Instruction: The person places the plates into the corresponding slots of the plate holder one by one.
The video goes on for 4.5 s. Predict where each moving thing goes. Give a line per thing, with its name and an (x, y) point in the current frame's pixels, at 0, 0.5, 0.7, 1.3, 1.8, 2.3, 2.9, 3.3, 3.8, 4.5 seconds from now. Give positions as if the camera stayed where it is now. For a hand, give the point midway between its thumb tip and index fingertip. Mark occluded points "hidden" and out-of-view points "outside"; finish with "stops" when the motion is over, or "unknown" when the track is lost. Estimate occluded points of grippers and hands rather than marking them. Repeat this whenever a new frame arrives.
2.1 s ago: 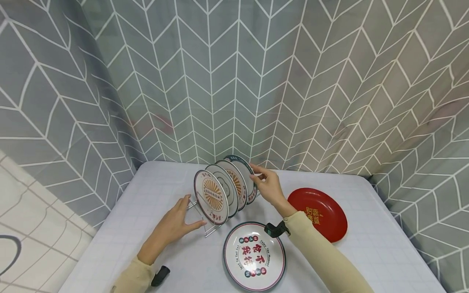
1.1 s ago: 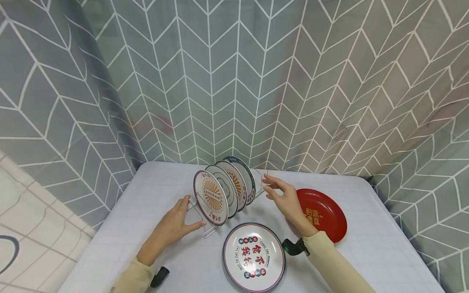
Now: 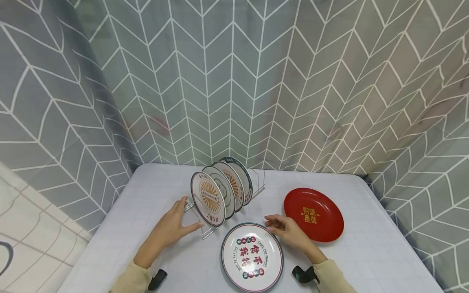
white plate with red characters: (251, 257) (251, 257) (251, 257) (251, 257) (251, 258) (263, 250) (284, 208) (282, 181) (261, 170) (247, 175)
right hand: (264, 226) (264, 227) (266, 228) (266, 235) (266, 236) (275, 224) (305, 195) (305, 171) (276, 158) (254, 164)

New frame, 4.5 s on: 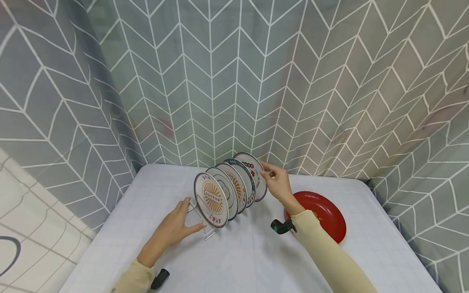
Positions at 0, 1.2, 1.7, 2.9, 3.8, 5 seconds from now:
red plate with gold characters: (316, 217) (316, 217) (316, 217) (313, 216) (296, 169) (256, 164)
right hand: (258, 166) (288, 183) (350, 207) (342, 218) (324, 165) (266, 155)

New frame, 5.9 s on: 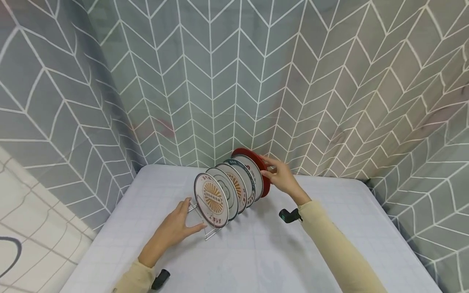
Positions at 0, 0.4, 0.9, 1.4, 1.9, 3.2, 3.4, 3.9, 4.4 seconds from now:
green-rimmed plate: (240, 183) (240, 183) (240, 183) (240, 183) (240, 183) (246, 182) (249, 183) stops
white wire plate rack: (226, 205) (226, 205) (226, 205) (226, 205) (227, 203) (239, 204) (243, 205) (252, 208) (252, 209)
left hand: (195, 213) (195, 213) (194, 212) (194, 212) (191, 207) (207, 219) (215, 225) (235, 242) (238, 245)
right hand: (261, 164) (270, 176) (269, 188) (238, 214) (202, 220) (226, 223) (234, 227) (258, 233) (261, 234)

